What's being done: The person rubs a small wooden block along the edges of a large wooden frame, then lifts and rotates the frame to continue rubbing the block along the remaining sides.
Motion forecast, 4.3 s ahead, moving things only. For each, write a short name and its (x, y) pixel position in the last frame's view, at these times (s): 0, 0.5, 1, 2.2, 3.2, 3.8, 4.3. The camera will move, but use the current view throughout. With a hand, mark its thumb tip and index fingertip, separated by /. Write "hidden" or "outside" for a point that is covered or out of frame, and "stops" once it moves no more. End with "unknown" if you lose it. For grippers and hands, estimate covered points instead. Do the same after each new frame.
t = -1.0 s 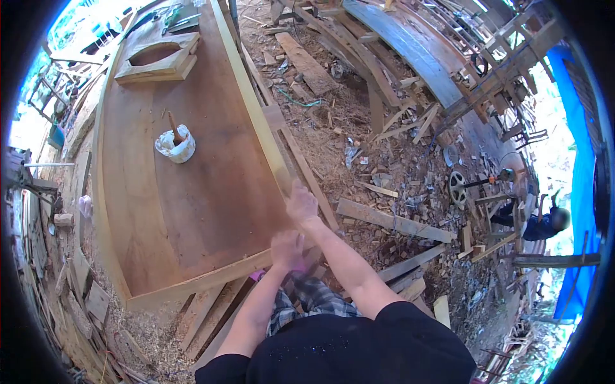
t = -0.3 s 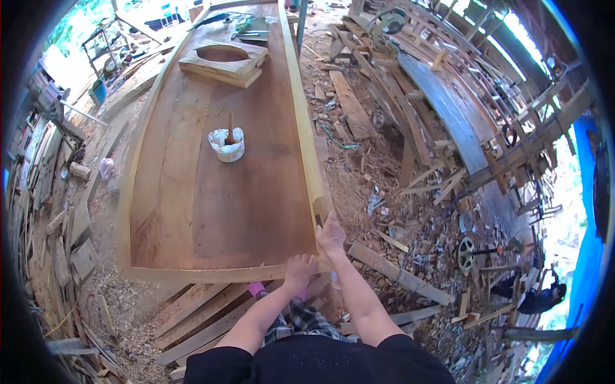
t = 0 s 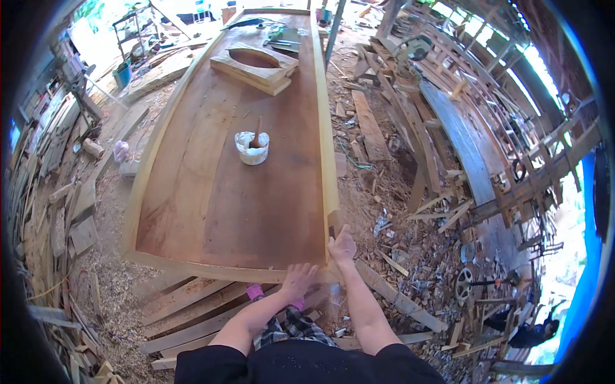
small wooden sanding block: (335, 225) (333, 242) (352, 305) (224, 270) (166, 266) (108, 248) (107, 252)
left hand: (308, 282)/(315, 267) (284, 286)/(274, 269) (284, 283)/(274, 268) (187, 267)/(177, 275) (147, 266)/(155, 260) (130, 259)/(133, 260) (140, 268)/(137, 263)
right hand: (330, 238)/(344, 229) (328, 255)/(342, 245) (346, 317)/(358, 310) (236, 277)/(235, 268) (174, 274)/(172, 264) (115, 256)/(112, 246) (114, 258)/(109, 248)

